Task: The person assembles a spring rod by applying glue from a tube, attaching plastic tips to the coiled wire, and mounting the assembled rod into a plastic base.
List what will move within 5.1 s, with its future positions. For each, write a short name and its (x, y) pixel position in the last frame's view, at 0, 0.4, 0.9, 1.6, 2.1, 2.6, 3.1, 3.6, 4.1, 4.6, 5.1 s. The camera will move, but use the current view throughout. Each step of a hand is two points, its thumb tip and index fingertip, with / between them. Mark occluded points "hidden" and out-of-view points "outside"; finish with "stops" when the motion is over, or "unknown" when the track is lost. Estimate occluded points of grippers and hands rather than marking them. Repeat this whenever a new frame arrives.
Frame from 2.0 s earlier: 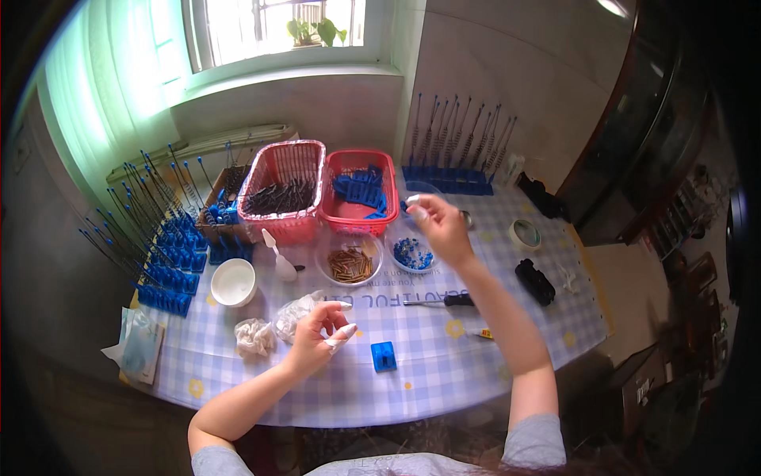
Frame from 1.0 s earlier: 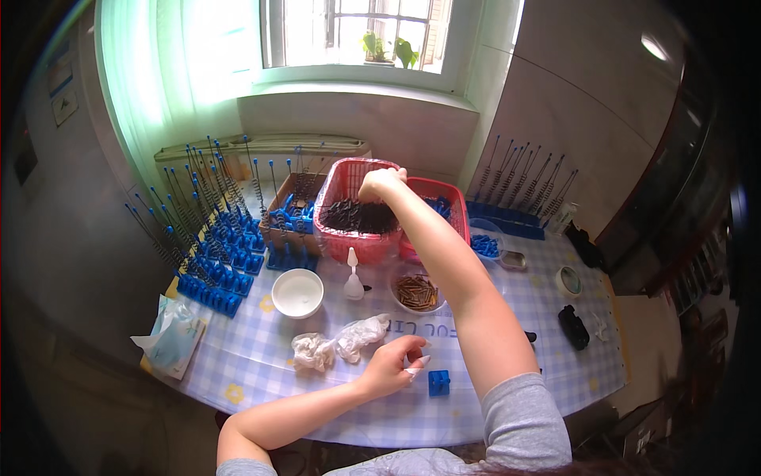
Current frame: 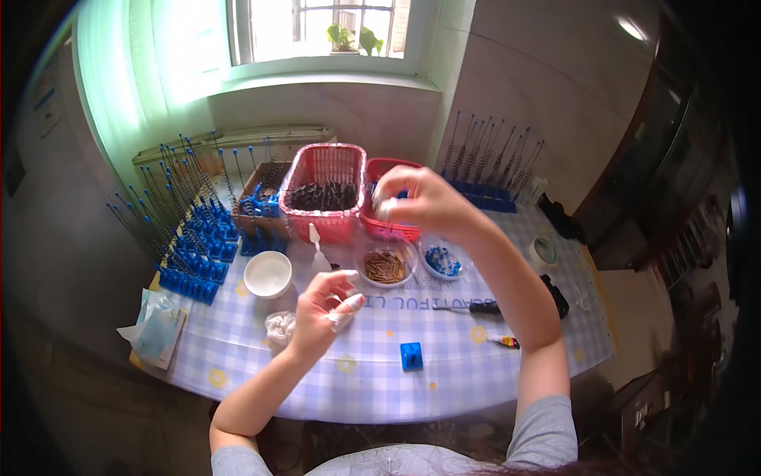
black coiled wire rod: hidden (372, 294) (348, 294) (342, 294) (384, 365) stops
yellow and black glue tube: (507, 342) (507, 342) (507, 342) (507, 342) (507, 342) (507, 342) (515, 343) (490, 329) (327, 297) (309, 323) (274, 334)
crumpled white tissue: (333, 309) (333, 309) (333, 309) (333, 309) (333, 309) (333, 309) (333, 309) (333, 309) (333, 309) (326, 313) (318, 318)
left hand: (361, 299)/(355, 279) (385, 319)/(384, 308) (360, 309)/(362, 297) (355, 308)/(353, 298) (375, 354)/(390, 349) (372, 355)/(388, 344) (496, 344)/(500, 338) (482, 333)/(476, 329) (323, 294)/(317, 294) (302, 328)/(302, 327) (266, 337)/(261, 335)
right hand: (385, 212)/(381, 206) (388, 308)/(385, 293) (460, 248)/(457, 246) (450, 261)/(444, 255) (447, 265)/(440, 259) (451, 252)/(452, 246) (501, 273)/(493, 267) (528, 296)/(524, 292) (421, 319)/(414, 313) (353, 311)/(353, 310) (352, 311)/(350, 311)

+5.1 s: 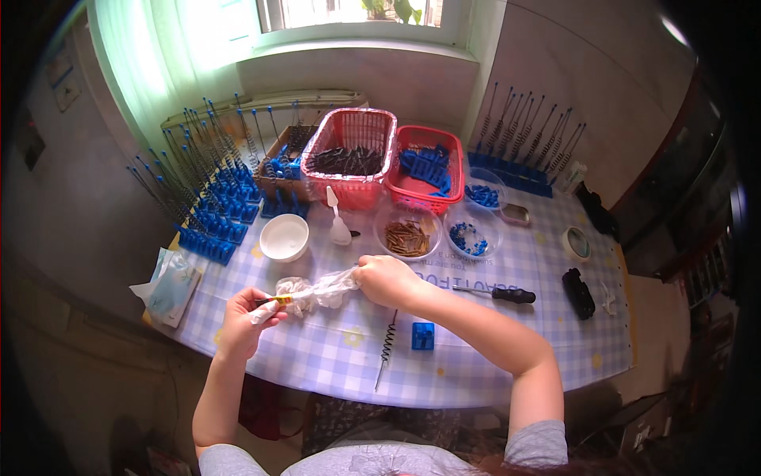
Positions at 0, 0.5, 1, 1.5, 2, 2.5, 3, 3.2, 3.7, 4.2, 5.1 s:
yellow and black glue tube: (281, 300) (285, 297) (290, 305) (257, 286) (264, 299) (237, 286) (262, 288) (242, 288) (219, 299) (263, 303) (417, 299)
left hand: (274, 303)/(269, 301) (278, 299)/(273, 297) (285, 305)/(280, 302) (250, 288)/(250, 283) (260, 300)/(259, 299) (229, 287)/(235, 283) (254, 291)/(257, 284) (239, 293)/(243, 283) (215, 301)/(219, 297) (252, 302)/(251, 298) (393, 301)/(391, 292)
right hand: (366, 283)/(365, 282) (338, 290)/(333, 278) (336, 297)/(330, 293) (351, 285)/(345, 274) (370, 269)/(366, 263) (382, 276)/(376, 273) (316, 300)/(310, 294) (314, 257)/(304, 249) (295, 246)/(288, 235) (341, 265)/(332, 257) (453, 315)/(449, 311)

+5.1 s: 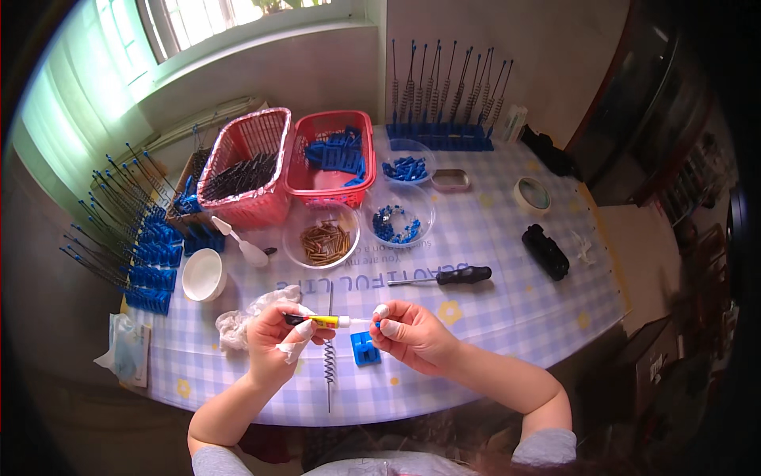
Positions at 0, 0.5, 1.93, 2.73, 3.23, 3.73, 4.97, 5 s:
yellow and black glue tube: (325, 321) (328, 334) (327, 338) (327, 338) (327, 338) (323, 333) (336, 340) (337, 340)
small blue plastic tip: (377, 325) (375, 333) (372, 334) (370, 336) (371, 336) (371, 334) (368, 340) (368, 340)
left hand: (309, 324)/(305, 315) (312, 339)/(307, 327) (311, 342)/(309, 332) (311, 342)/(309, 334) (310, 343)/(309, 334) (307, 335)/(303, 328) (330, 344)/(324, 331) (331, 344)/(326, 332)
right hand: (386, 322)/(380, 318) (383, 328)/(375, 328) (380, 330)/(370, 329) (378, 330)/(369, 331) (378, 331)/(368, 332) (378, 330)/(369, 330) (376, 335)/(363, 336) (376, 335)/(363, 336)

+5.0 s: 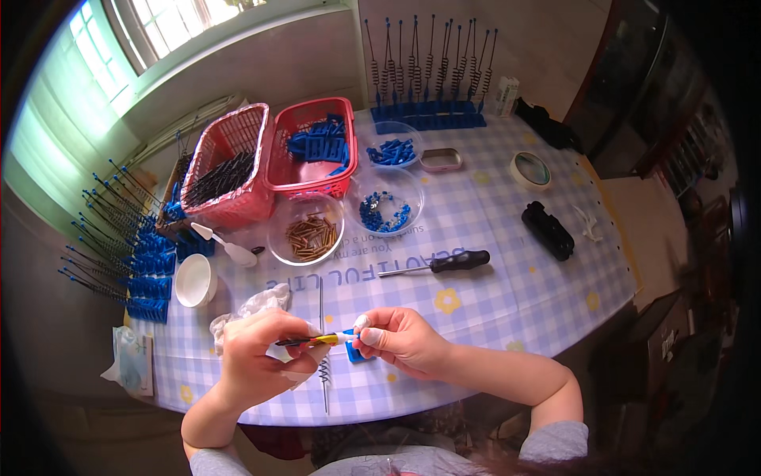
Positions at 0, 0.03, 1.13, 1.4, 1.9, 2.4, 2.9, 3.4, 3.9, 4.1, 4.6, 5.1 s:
yellow and black glue tube: (321, 340) (322, 340) (307, 321) (308, 321) (307, 322) (307, 322) (307, 322) (304, 323) (306, 323) (304, 318) (286, 330) (295, 331)
left hand: (315, 344)/(307, 332) (317, 345)/(308, 333) (306, 326)/(314, 324) (306, 324)/(314, 322) (305, 325)/(313, 322) (306, 325)/(313, 324) (306, 327)/(311, 325) (306, 327)/(308, 326) (304, 327)/(309, 324) (298, 320)/(305, 320) (296, 318)/(291, 323) (300, 323)/(289, 323)
right hand: (366, 332)/(353, 333) (366, 332)/(353, 333) (367, 330)/(354, 331) (368, 329)/(353, 331) (368, 330)/(353, 331) (368, 330)/(353, 331) (369, 330)/(353, 329) (367, 329)/(355, 329) (366, 329)/(355, 329) (368, 328)/(356, 328) (372, 327)/(364, 323) (375, 324)/(366, 320)

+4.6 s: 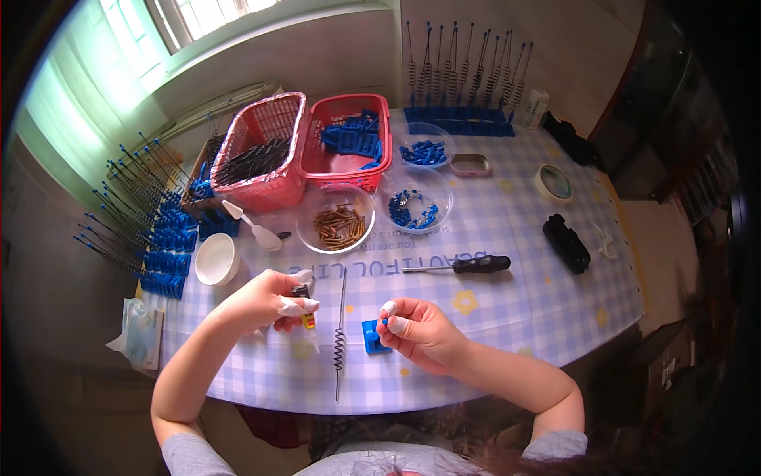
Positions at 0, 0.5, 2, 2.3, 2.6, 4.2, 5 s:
black coiled wire rod: (339, 349) (339, 349) (252, 319) (262, 326) (263, 327) (309, 319) (312, 319)
yellow and black glue tube: (307, 315) (314, 319) (325, 294) stops
left hand: (317, 305)/(311, 310) (319, 311)/(307, 310) (298, 329)/(280, 310) (307, 332)/(296, 317) (309, 332)/(300, 319) (341, 333)/(331, 310) (343, 335)/(334, 310)

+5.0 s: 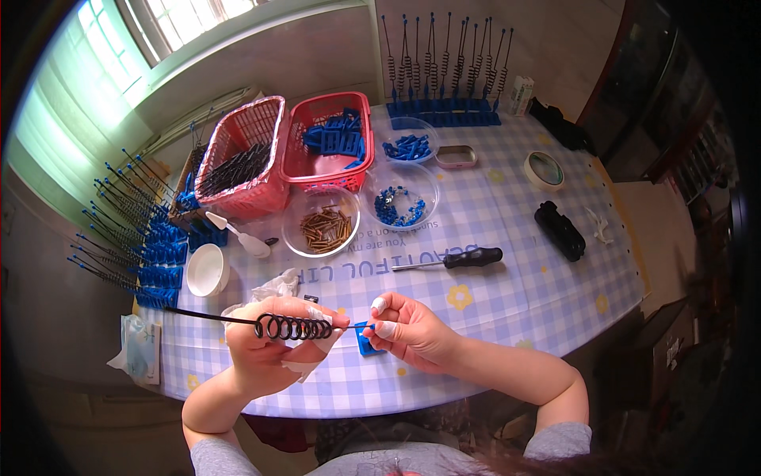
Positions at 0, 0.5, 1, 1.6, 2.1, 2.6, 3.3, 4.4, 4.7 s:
black coiled wire rod: (295, 327) (294, 329) (295, 327) (294, 324) (300, 320) (291, 305) (273, 272) (277, 282) (277, 283)
left hand: (331, 340)/(319, 316) (330, 339)/(320, 316) (333, 340)/(321, 317) (332, 340)/(321, 315) (333, 330)/(321, 313) (329, 324)/(316, 308) (304, 296)/(283, 260) (307, 303)/(277, 265) (306, 303)/(277, 263)
right hand: (379, 324)/(379, 313) (379, 326)/(378, 315) (378, 325)/(378, 314) (380, 325)/(377, 314) (380, 326)/(377, 313) (378, 329)/(377, 312) (375, 343)/(385, 312) (375, 343)/(386, 298) (375, 347)/(384, 296)

